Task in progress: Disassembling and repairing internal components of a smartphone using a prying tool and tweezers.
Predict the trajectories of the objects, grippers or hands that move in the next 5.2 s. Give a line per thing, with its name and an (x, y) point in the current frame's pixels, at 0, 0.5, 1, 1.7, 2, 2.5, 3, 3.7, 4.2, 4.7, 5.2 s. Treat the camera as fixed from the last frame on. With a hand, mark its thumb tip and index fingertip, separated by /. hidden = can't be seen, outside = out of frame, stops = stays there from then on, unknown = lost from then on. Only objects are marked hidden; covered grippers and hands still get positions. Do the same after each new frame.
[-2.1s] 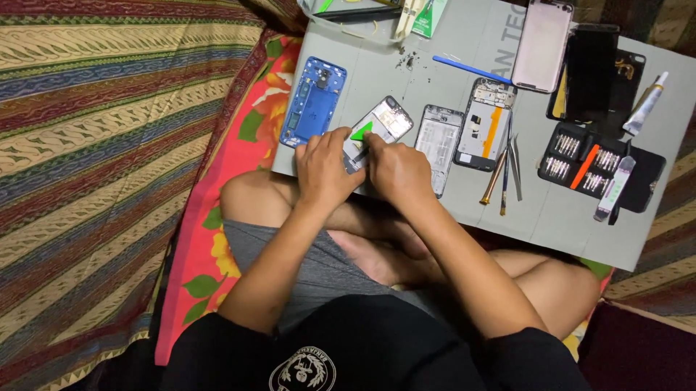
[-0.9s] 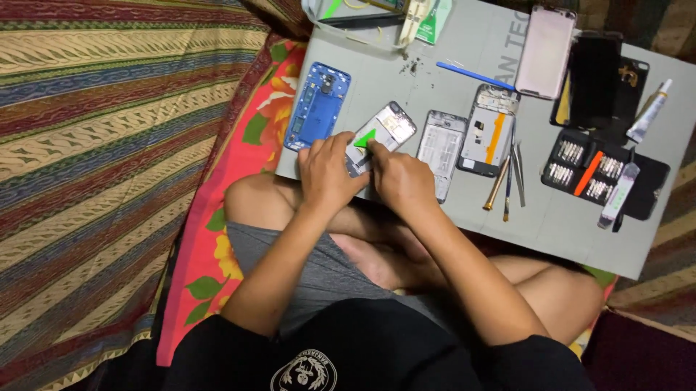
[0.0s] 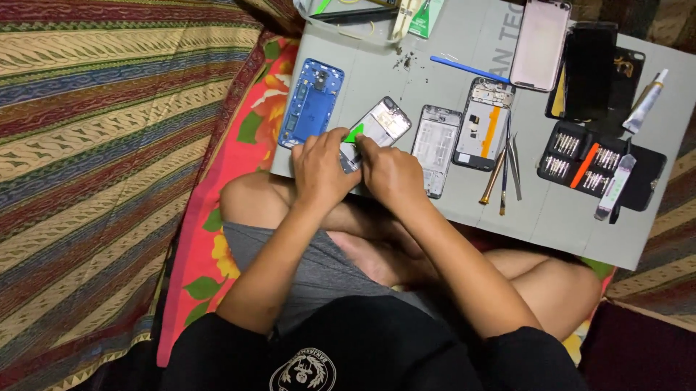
green plastic prying tool: (356, 136) (359, 145) (358, 139) (365, 135) (366, 136) (368, 128) stops
right hand: (369, 158)/(364, 147) (368, 169)/(362, 150) (368, 165)/(362, 143) (376, 156)/(371, 140) (378, 158)/(372, 140) (380, 148)/(373, 136) (382, 150)/(377, 142) (380, 149)/(376, 143) (379, 146)/(373, 138) (374, 145)/(370, 137) (378, 148)/(372, 143)

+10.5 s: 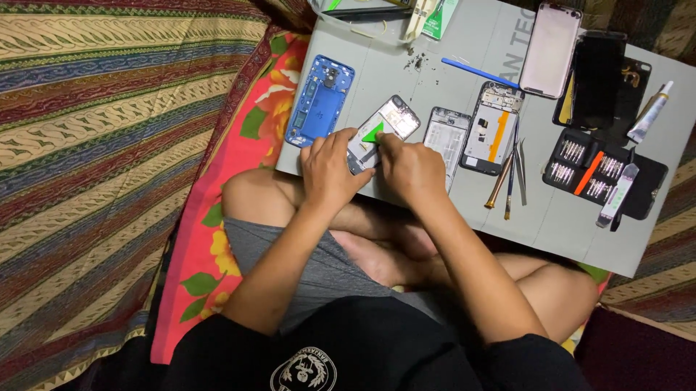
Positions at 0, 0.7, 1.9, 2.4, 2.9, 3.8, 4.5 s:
left hand: (368, 174)/(354, 132) (367, 174)/(355, 133) (368, 172)/(354, 131) (367, 171)/(352, 131) (367, 171)/(353, 131) (364, 169)/(355, 132) (367, 189)/(355, 131)
right hand: (387, 150)/(384, 145) (384, 144)/(381, 136) (388, 147)/(384, 140) (387, 150)/(386, 144) (380, 150)/(380, 143) (377, 145)/(376, 137) (382, 148)/(376, 130)

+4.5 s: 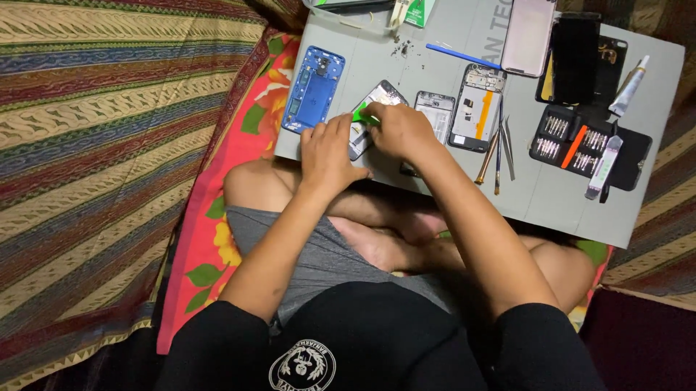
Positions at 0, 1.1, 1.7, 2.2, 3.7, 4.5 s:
green plastic prying tool: (364, 115) (361, 125) (361, 123) (386, 135) (379, 141) (378, 142)
left hand: (363, 173)/(349, 116) (359, 155)/(344, 114) (359, 154)/(350, 119) (364, 173)/(354, 137) (360, 104)/(362, 92) (355, 106)/(362, 92)
right hand: (376, 131)/(369, 115) (373, 142)/(366, 130) (370, 140)/(366, 130) (396, 159)/(389, 138) (394, 157)/(384, 145) (394, 159)/(383, 146)

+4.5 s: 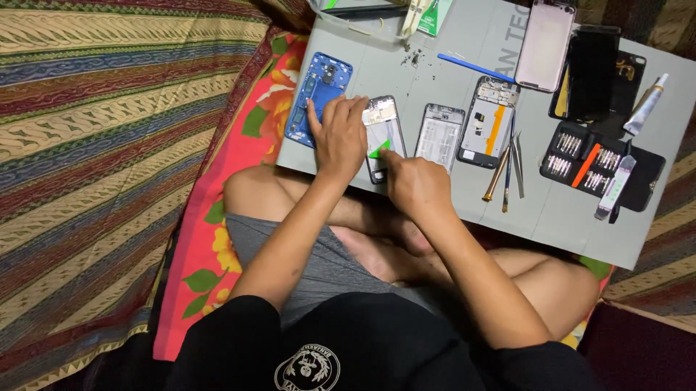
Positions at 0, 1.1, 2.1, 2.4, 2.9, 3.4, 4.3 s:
green plastic prying tool: (382, 151) (381, 143) (381, 145) (379, 145) (378, 145) (392, 130) (381, 128)
left hand: (359, 114)/(367, 100) (358, 113)/(366, 99) (499, 331)/(527, 270) (506, 327)/(502, 285) (423, 189)/(422, 191) (366, 137)/(366, 123) (485, 277)/(484, 236)
right hand: (397, 170)/(387, 155) (392, 168)/(383, 147) (390, 165)/(383, 148) (391, 165)/(381, 150) (390, 172)/(383, 152) (404, 157)/(397, 142) (388, 153)/(385, 142)

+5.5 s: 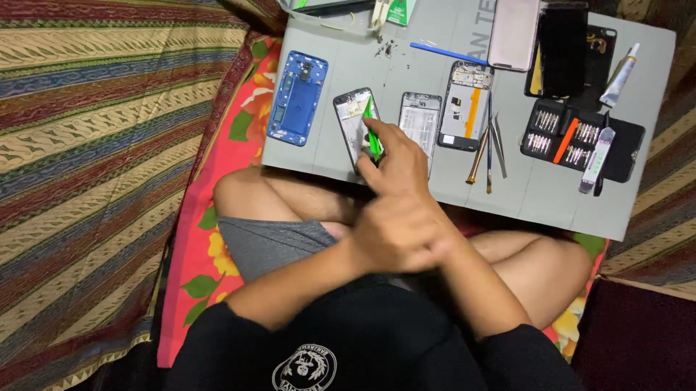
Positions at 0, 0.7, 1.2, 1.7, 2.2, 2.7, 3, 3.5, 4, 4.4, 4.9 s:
green plastic prying tool: (372, 133) (366, 142) (368, 147) (371, 151) (369, 152) (371, 149) (370, 148) (369, 148) (373, 162) (370, 157) (374, 162)
left hand: (451, 234)/(430, 234) (385, 197)/(389, 196) (385, 197)/(385, 197) (386, 200)/(390, 199) (390, 203)/(395, 199) (384, 200)/(388, 200) (346, 160)/(330, 166) (346, 113)/(342, 114) (342, 115)/(344, 109) stops
right hand: (361, 158)/(364, 123) (357, 146)/(361, 138) (359, 149)/(362, 136) (361, 149)/(363, 139) (359, 151)/(359, 145) (362, 147)/(359, 140) (362, 146)/(359, 139) (361, 149)/(360, 139) (366, 155)/(362, 148) stops

